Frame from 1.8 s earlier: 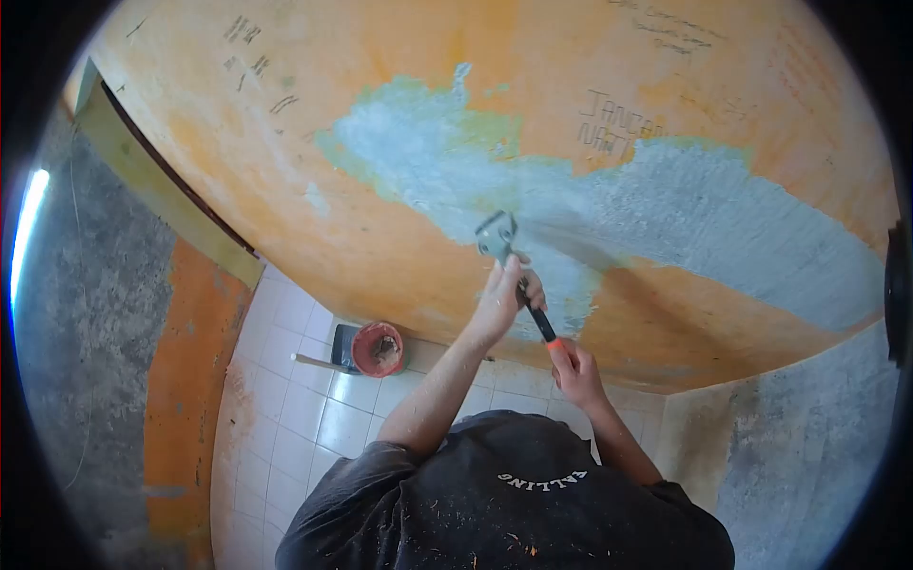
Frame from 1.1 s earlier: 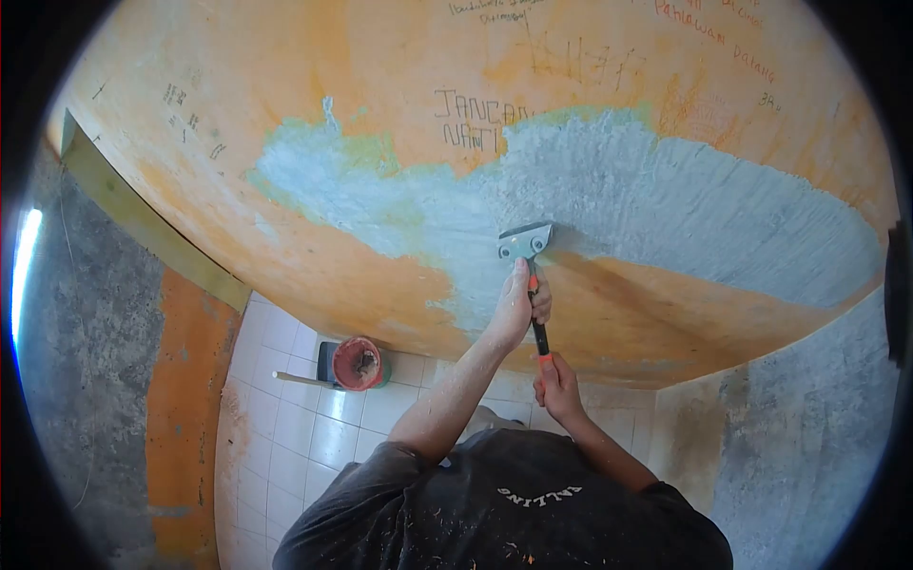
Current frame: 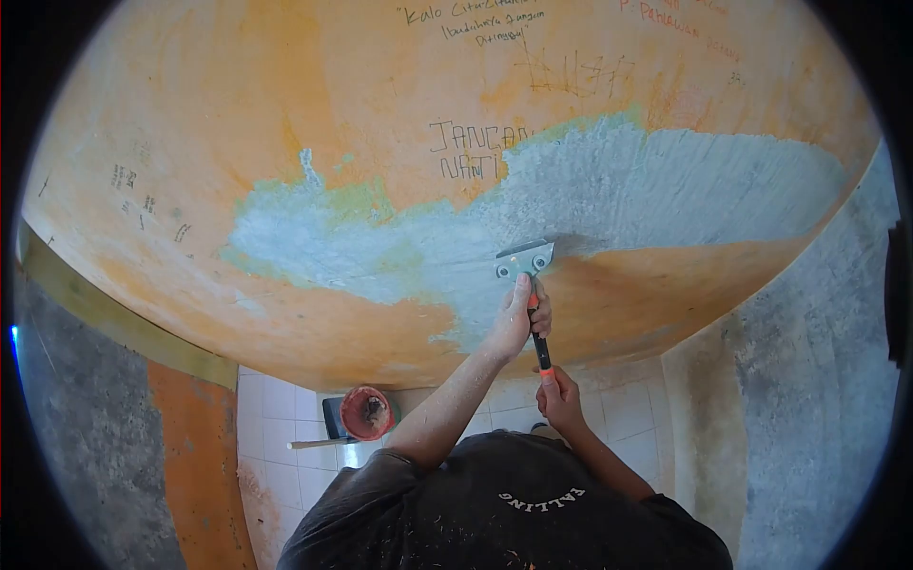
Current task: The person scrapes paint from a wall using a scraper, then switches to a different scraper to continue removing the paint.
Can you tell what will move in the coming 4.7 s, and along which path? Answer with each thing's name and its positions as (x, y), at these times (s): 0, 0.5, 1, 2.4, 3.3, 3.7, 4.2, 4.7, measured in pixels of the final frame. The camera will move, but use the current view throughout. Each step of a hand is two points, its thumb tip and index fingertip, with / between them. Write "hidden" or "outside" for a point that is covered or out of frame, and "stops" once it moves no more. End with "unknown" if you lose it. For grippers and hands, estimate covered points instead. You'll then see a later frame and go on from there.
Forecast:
metal paint scraper with black and orange handle: (535, 308) (537, 304) (535, 299) (537, 301) (607, 310) (721, 338) (753, 330) (779, 298)
left hand: (521, 271)/(540, 298) (522, 262)/(542, 288) (521, 259)/(539, 288) (524, 259)/(547, 280) (617, 267)/(625, 279) (733, 301)/(733, 321) (765, 298)/(766, 317) (790, 270)/(789, 287)
right hand: (545, 374)/(534, 373) (546, 369)/(536, 367) (547, 367)/(535, 367) (551, 366)/(538, 368) (609, 375)/(589, 374) (707, 395)/(711, 382) (730, 383)/(733, 369) (756, 341)/(759, 332)

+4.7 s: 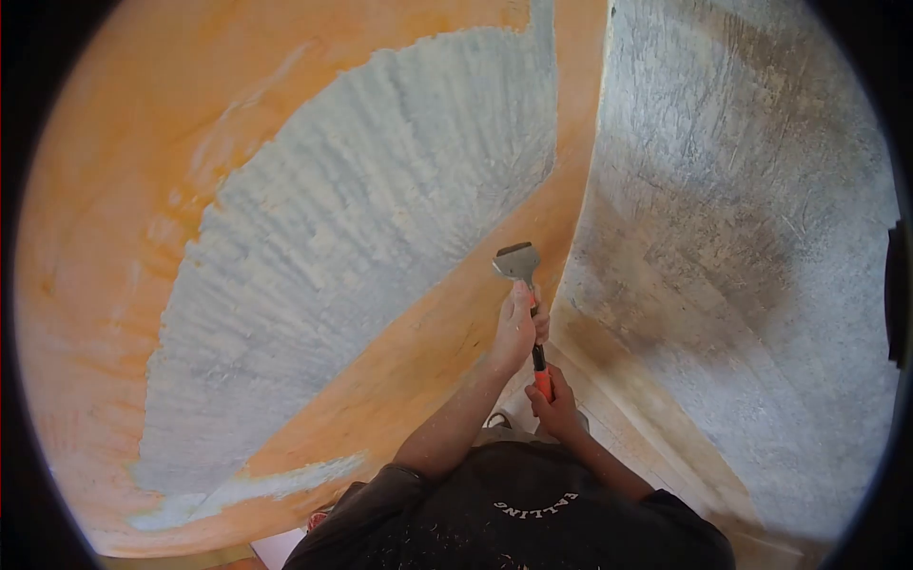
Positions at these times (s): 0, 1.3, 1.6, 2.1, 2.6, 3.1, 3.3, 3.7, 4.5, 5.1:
metal paint scraper with black and orange handle: (535, 319) (572, 242) (573, 242) (577, 229) (581, 224) (579, 235) (582, 232) (581, 235) (583, 222) (588, 209)
left hand: (517, 283)/(534, 307) (549, 208)/(580, 221) (550, 207)/(580, 221) (553, 199)/(583, 215) (553, 194)/(585, 207) (554, 203)/(584, 218) (556, 202)/(586, 215) (553, 208)/(585, 220) (551, 197)/(585, 206) (558, 179)/(593, 192)
right hand: (530, 391)/(539, 367) (608, 302)/(597, 289) (608, 301)/(598, 289) (608, 294)/(598, 283) (615, 286)/(605, 274) (619, 288)/(610, 275) (620, 286)/(611, 273) (622, 284)/(615, 269) (624, 271)/(616, 254) (630, 264)/(621, 249)

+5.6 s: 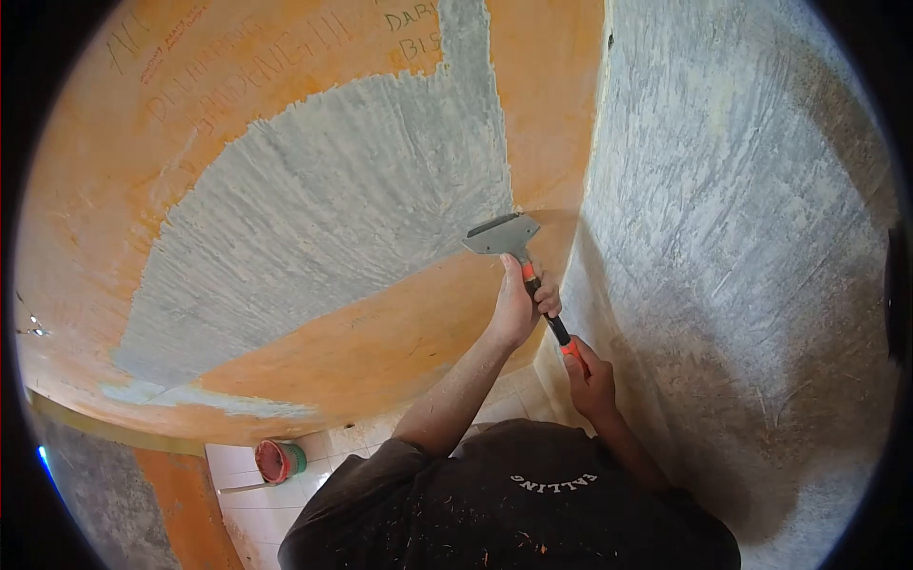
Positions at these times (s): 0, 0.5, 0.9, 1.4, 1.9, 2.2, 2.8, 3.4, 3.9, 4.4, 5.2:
metal paint scraper with black and orange handle: (534, 288) (532, 293) (531, 280) (530, 286) (533, 270) (533, 276) (532, 265) (534, 262) (532, 268) stops
left hand: (500, 250)/(539, 271) (497, 254)/(535, 279) (495, 239)/(534, 266) (493, 251)/(533, 272) (497, 229)/(536, 259) (504, 240)/(543, 272) (493, 226)/(536, 256) (492, 216)/(538, 243) (490, 226)/(537, 251) (490, 238)/(534, 262) (490, 219)/(536, 243)

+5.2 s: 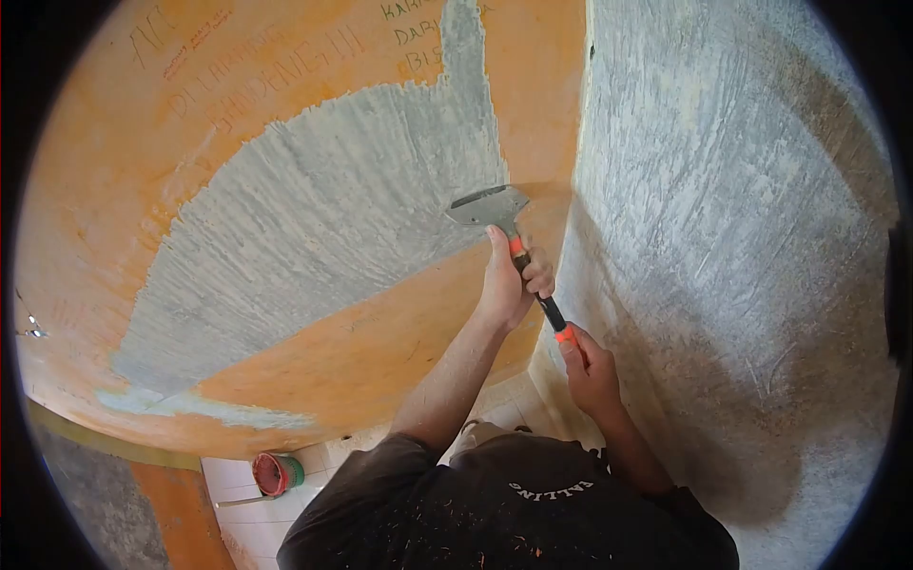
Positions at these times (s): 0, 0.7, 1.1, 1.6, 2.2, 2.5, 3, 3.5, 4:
metal paint scraper with black and orange handle: (524, 266) (517, 262) (521, 250) (527, 276) (506, 277) (509, 283) (519, 273) (524, 268) (523, 262)
left hand: (486, 217)/(529, 239) (479, 214)/(524, 242) (480, 204)/(526, 233) (512, 207)/(532, 229) (498, 207)/(503, 237) (498, 217)/(506, 240) (505, 205)/(508, 238) (507, 200)/(512, 229) (503, 192)/(510, 225)
right hand: (566, 340)/(567, 322) (565, 340)/(562, 325) (567, 327)/(562, 317) (550, 339)/(522, 364) (534, 345)/(506, 358) (539, 349)/(512, 363) (556, 339)/(529, 355) (565, 333)/(540, 350) (566, 331)/(537, 347)

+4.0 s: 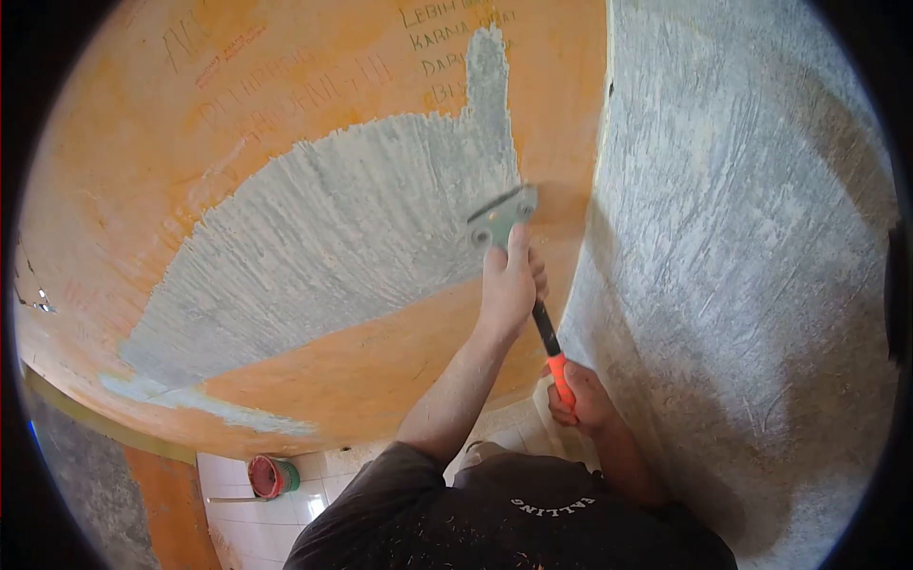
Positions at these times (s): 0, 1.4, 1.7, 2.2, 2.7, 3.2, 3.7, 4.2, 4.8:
metal paint scraper with black and orange handle: (534, 294) (531, 301) (534, 283) (538, 288) (541, 272) (540, 268) (539, 268) (545, 253) (543, 258)
left hand: (518, 225)/(523, 257) (516, 236)/(522, 260) (504, 224)/(530, 238) (508, 228)/(538, 239) (507, 213)/(534, 233) (509, 211)/(538, 223) (507, 200)/(537, 212) (513, 188)/(541, 205) (511, 192)/(541, 206)
right hand: (571, 362)/(542, 377) (564, 380)/(539, 386) (571, 375)/(581, 346) (574, 379)/(578, 350) (576, 369)/(581, 340) (575, 367)/(580, 339) (579, 367)/(582, 339) (585, 356)/(588, 324) (586, 359)/(589, 328)

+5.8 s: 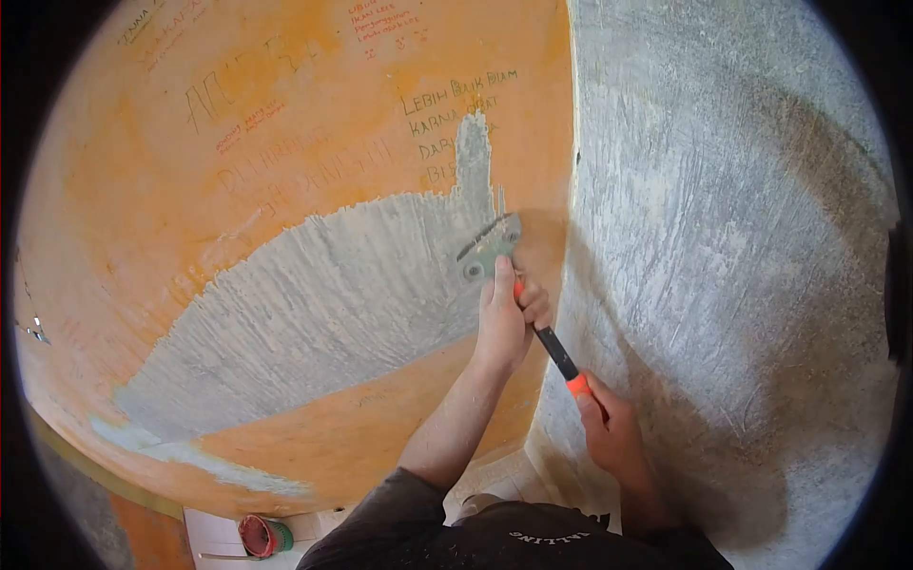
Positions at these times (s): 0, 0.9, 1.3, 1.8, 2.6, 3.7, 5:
metal paint scraper with black and orange handle: (534, 313) (528, 299) (524, 312) (516, 321) (514, 276) (527, 276) (522, 279)
left hand: (500, 251)/(526, 265) (494, 236)/(514, 261) (492, 249)/(509, 280) (491, 256)/(512, 273) (485, 206)/(512, 221) (494, 204)/(522, 224) (491, 209)/(511, 233)
right hand: (582, 394)/(581, 370) (575, 386)/(573, 364) (563, 395)/(563, 375) (554, 404)/(556, 382) (559, 374)/(558, 352) (576, 370)/(571, 349) (576, 372)/(570, 357)

